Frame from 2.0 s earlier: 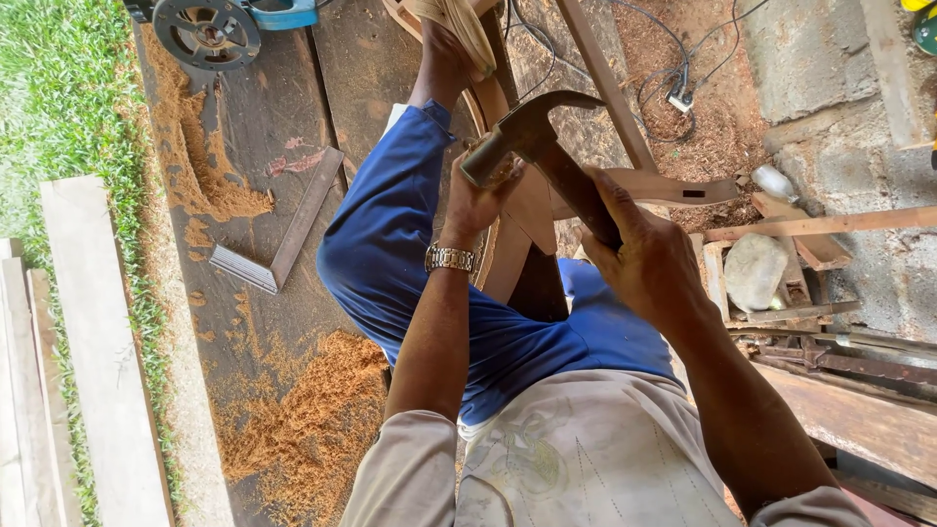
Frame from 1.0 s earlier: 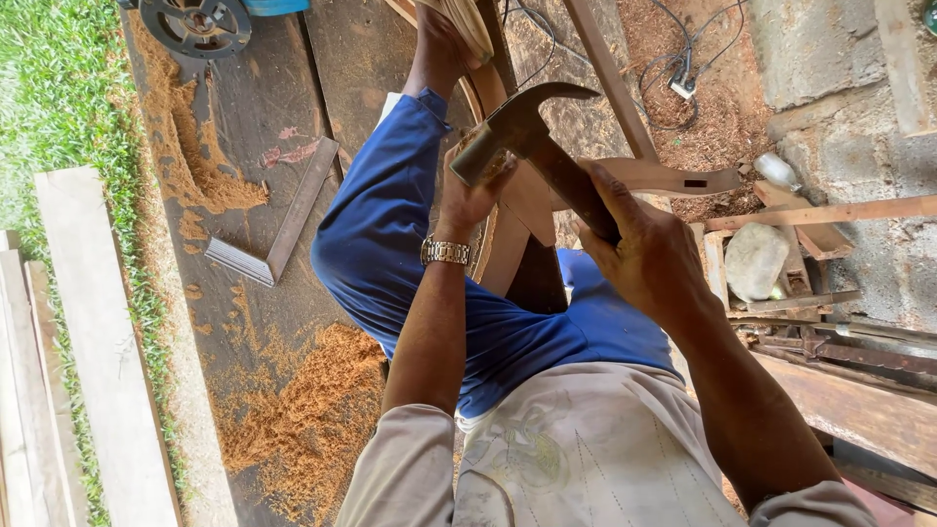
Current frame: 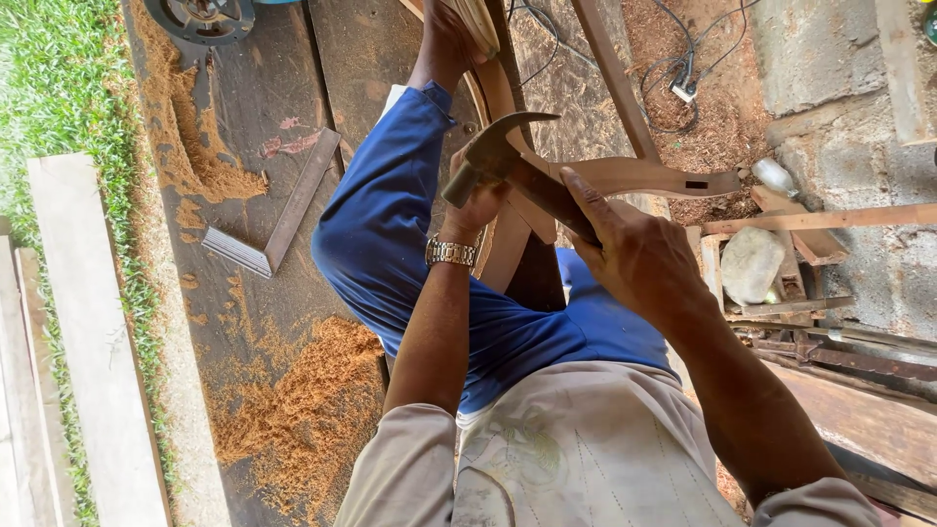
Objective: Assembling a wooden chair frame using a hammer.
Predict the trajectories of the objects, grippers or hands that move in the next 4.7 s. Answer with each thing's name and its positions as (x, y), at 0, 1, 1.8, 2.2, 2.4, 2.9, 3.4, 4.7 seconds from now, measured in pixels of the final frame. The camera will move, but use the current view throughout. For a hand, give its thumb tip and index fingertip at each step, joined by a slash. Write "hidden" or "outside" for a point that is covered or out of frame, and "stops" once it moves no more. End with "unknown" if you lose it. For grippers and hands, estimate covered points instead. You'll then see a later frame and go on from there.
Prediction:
claw hammer: (524, 176) (605, 179) (523, 177) (641, 194) (526, 179) (526, 174) (530, 172) (566, 167)
wooden-handled chisel: (492, 165) (493, 162) (491, 164) (490, 165) (488, 167) (482, 170) (475, 174) (466, 155)
left hand: (516, 176)/(505, 151) (525, 171)/(510, 151) (514, 178)/(496, 150) (523, 169)/(504, 149) (519, 176)/(498, 150) (519, 179)/(503, 153) (517, 175)/(500, 149) (507, 148)/(498, 146)
right hand: (569, 241)/(570, 167) (601, 221)/(625, 152) (576, 237)/(565, 171) (587, 221)/(593, 155) (578, 237)/(568, 167) (579, 238)/(571, 173) (584, 219)/(584, 165) (599, 224)/(612, 181)

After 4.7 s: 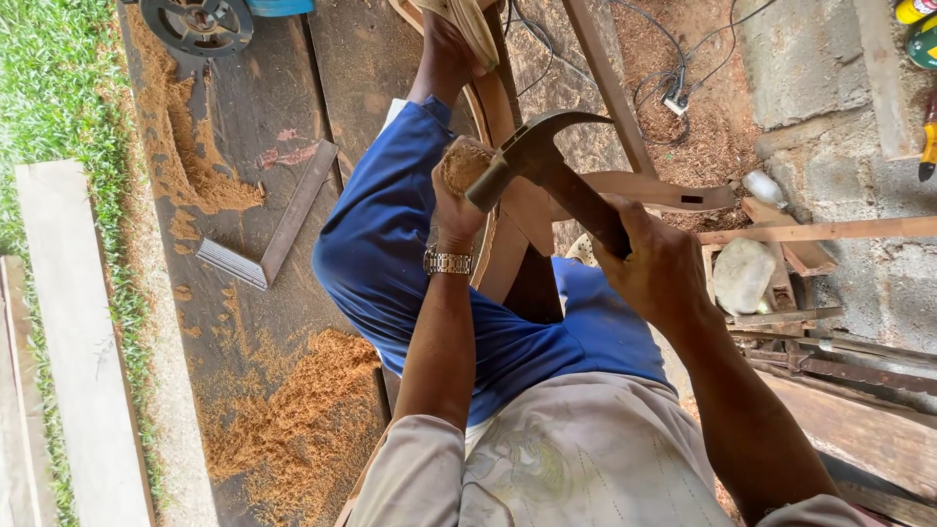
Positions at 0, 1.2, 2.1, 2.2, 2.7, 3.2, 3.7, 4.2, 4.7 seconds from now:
claw hammer: (564, 181) (512, 189) (619, 228) (525, 187) (524, 187) (572, 179) (572, 184) (571, 185) (542, 169)
wooden-handled chisel: (466, 167) hidden (495, 175) (493, 174) (480, 170) (466, 165) (467, 164) (468, 164) (485, 167)
left hand: (505, 161)/(497, 159) (520, 170)/(509, 161) (523, 174)/(511, 165) (520, 180)/(507, 167) (512, 183)/(500, 168) (503, 156)/(494, 152) (506, 153)/(497, 152) (506, 151)/(499, 151) (516, 161)/(498, 141)
right hand: (596, 238)/(609, 196) (567, 247)/(556, 179) (585, 241)/(600, 191) (575, 241)/(569, 186) (577, 243)/(568, 179) (602, 240)/(623, 214) (597, 242)/(621, 214) (597, 243)/(620, 215) (574, 240)/(595, 185)

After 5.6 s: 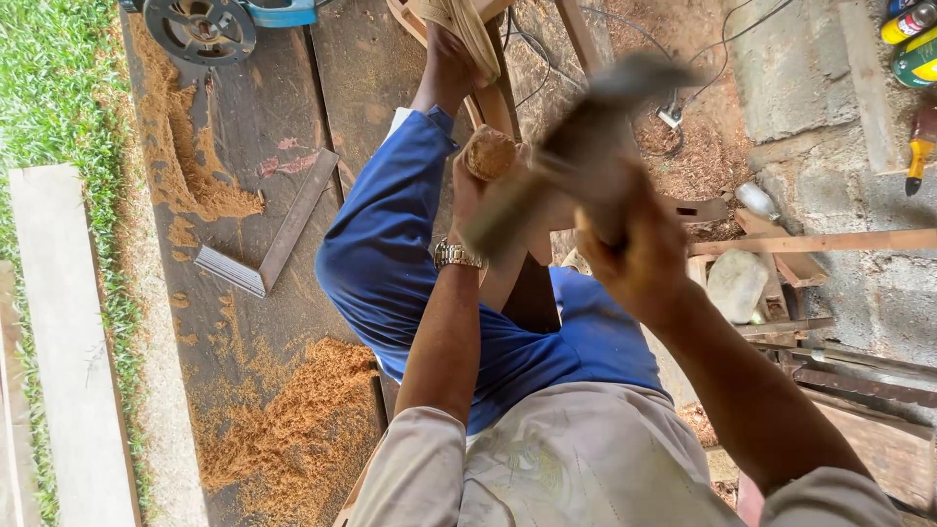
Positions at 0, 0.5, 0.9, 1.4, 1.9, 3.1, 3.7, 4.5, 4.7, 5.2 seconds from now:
claw hammer: (586, 168) (678, 203) (524, 161) (533, 176) (553, 165) (543, 161) (518, 162) (546, 98) (519, 161) (527, 150)
wooden-handled chisel: (489, 155) (484, 161) (480, 167) (445, 152) (459, 155) (455, 144) (465, 144) (479, 145) (480, 148) (482, 156)
left hand: (513, 169)/(503, 154) (515, 160)/(501, 156) (508, 169)/(495, 153) (483, 157)/(470, 147) (504, 152)/(491, 144) (501, 152)/(482, 136) (500, 150)/(491, 137) (510, 144)/(495, 133) (506, 151)/(497, 141) (502, 159)/(494, 147)
right hand: (569, 235)/(586, 162) (578, 219)/(591, 173) (571, 233)/(578, 158) (574, 242)/(581, 176) (588, 235)/(605, 188) (584, 232)/(596, 183) (562, 229)/(567, 153) (568, 193)/(597, 122) (571, 220)/(571, 160) (574, 213)/(587, 148)

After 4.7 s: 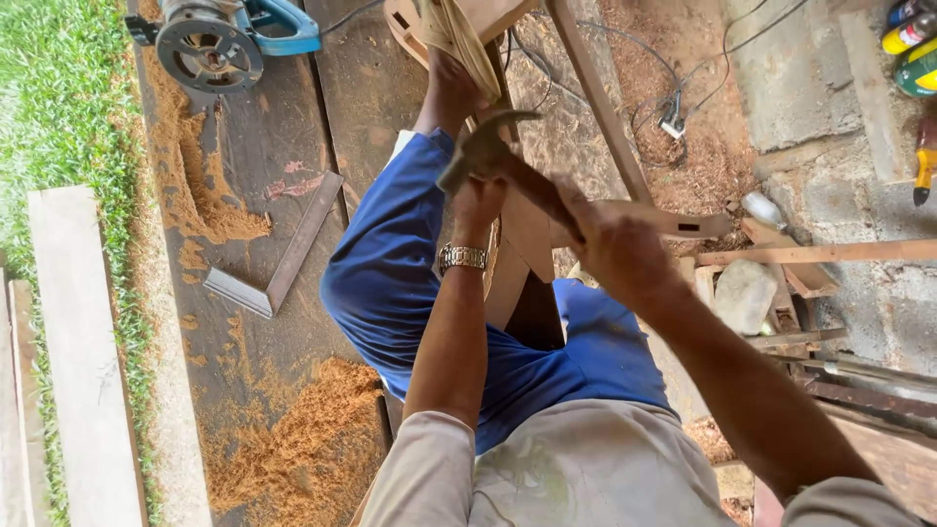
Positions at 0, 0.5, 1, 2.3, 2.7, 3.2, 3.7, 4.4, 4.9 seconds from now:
claw hammer: (517, 173) (525, 162) (542, 175) (517, 166) (537, 146) (520, 165) (620, 242) (898, 311) hidden
wooden-handled chisel: (480, 161) (482, 168) (441, 165) (478, 170) (480, 170) (483, 169) (469, 138) (448, 184) (459, 176)
left hand: (506, 163)/(497, 153) (503, 170)/(494, 159) (470, 146)/(465, 149) (508, 156)/(492, 146) (491, 148)/(489, 142) (503, 163)/(493, 151) (499, 134)/(490, 130) (448, 154)/(433, 149) (452, 136)/(443, 135)
right hand: (571, 230)/(568, 171) (573, 223)/(583, 159) (583, 242)/(591, 186) (561, 233)/(557, 163) (566, 216)/(573, 150) (565, 221)/(562, 158) (600, 278)/(610, 268) (767, 336)/(751, 337) unknown

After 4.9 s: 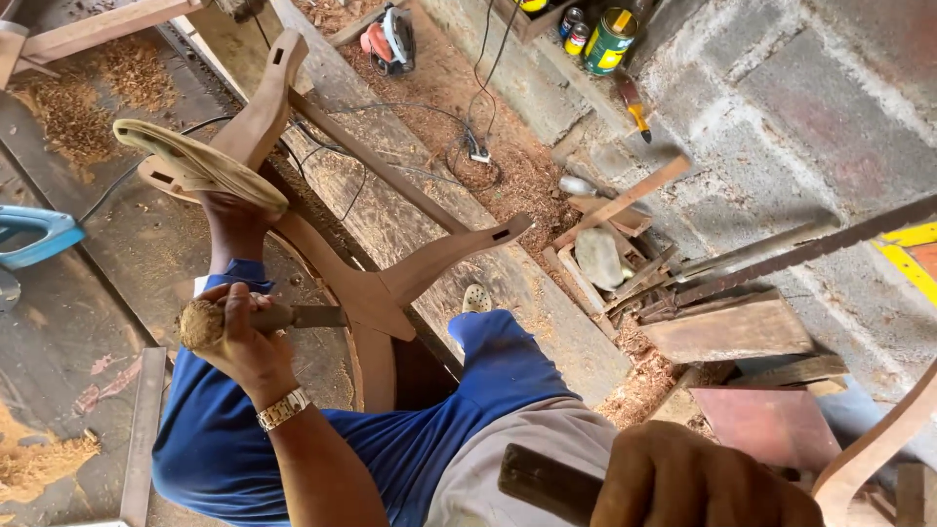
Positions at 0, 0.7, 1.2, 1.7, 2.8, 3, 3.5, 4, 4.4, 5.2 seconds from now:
claw hammer: hidden hidden hidden (514, 297) (387, 267) (381, 269) (401, 311) (408, 321) (419, 319) (427, 309)
wooden-handled chisel: (266, 318) (280, 319) (280, 325) (278, 334) (290, 364) (286, 408) (242, 430) (224, 408) (240, 361) outside
wooden chair frame: (372, 299) (372, 299) (372, 299) (372, 299) (370, 310) (363, 304) (340, 287) (325, 291) (330, 302) (337, 300)
left hand: (240, 287)/(233, 289) (253, 287)/(245, 291) (256, 294)/(252, 294) (254, 300)/(251, 298) (272, 339)/(267, 338) (282, 382)/(272, 383) (206, 420)/(183, 425) (199, 392)/(178, 394) (212, 342)/(206, 342) outside

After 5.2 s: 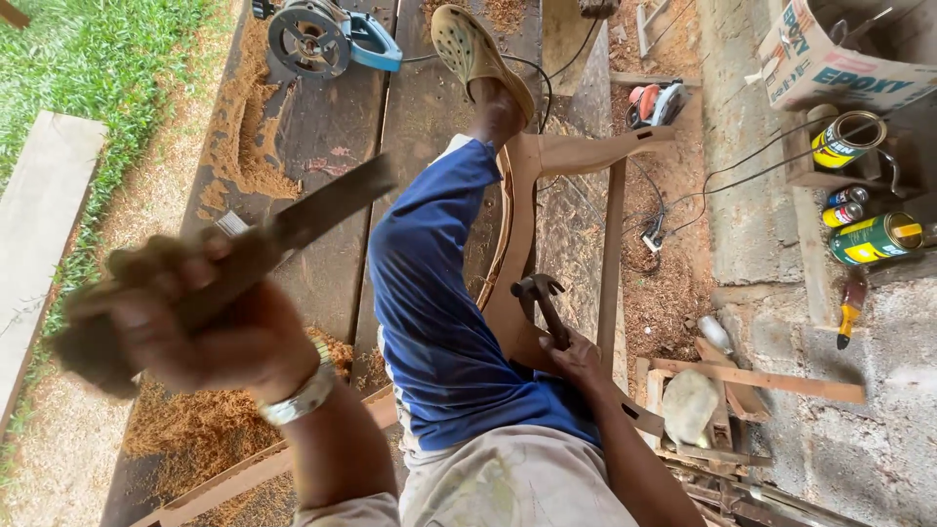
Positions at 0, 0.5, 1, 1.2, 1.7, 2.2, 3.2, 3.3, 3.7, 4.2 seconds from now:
claw hammer: (549, 313) (615, 334) (613, 321) (593, 316) (580, 301) (559, 302) (617, 376) (622, 375) (619, 349) (620, 331)
wooden-handled chisel: (242, 263) (239, 314) (376, 373) (373, 368) (366, 342) (360, 309) (350, 424) (358, 417) (369, 402) (373, 396)
wooden chair frame: (517, 249) (523, 253) (543, 239) (538, 238) (532, 224) (561, 212) (507, 261) (512, 259) (403, 263) (403, 263)
left hand: (136, 309)/(117, 295) (261, 291)/(264, 299) (391, 390)/(386, 383) (394, 386)/(371, 354) (380, 359)/(353, 317) (379, 325)/(350, 284) (417, 356)/(424, 356) (422, 353)/(424, 355) (418, 343)/(414, 339) (422, 336)/(417, 335)
right hand: (542, 342)/(554, 331) (602, 360)/(619, 349) (596, 347)/(611, 339) (582, 342)/(596, 334) (569, 329)/(578, 322) (553, 334)/(556, 328) (596, 367)/(602, 382) (600, 365)/(603, 378) (600, 343)/(601, 356) (604, 332)/(604, 345)

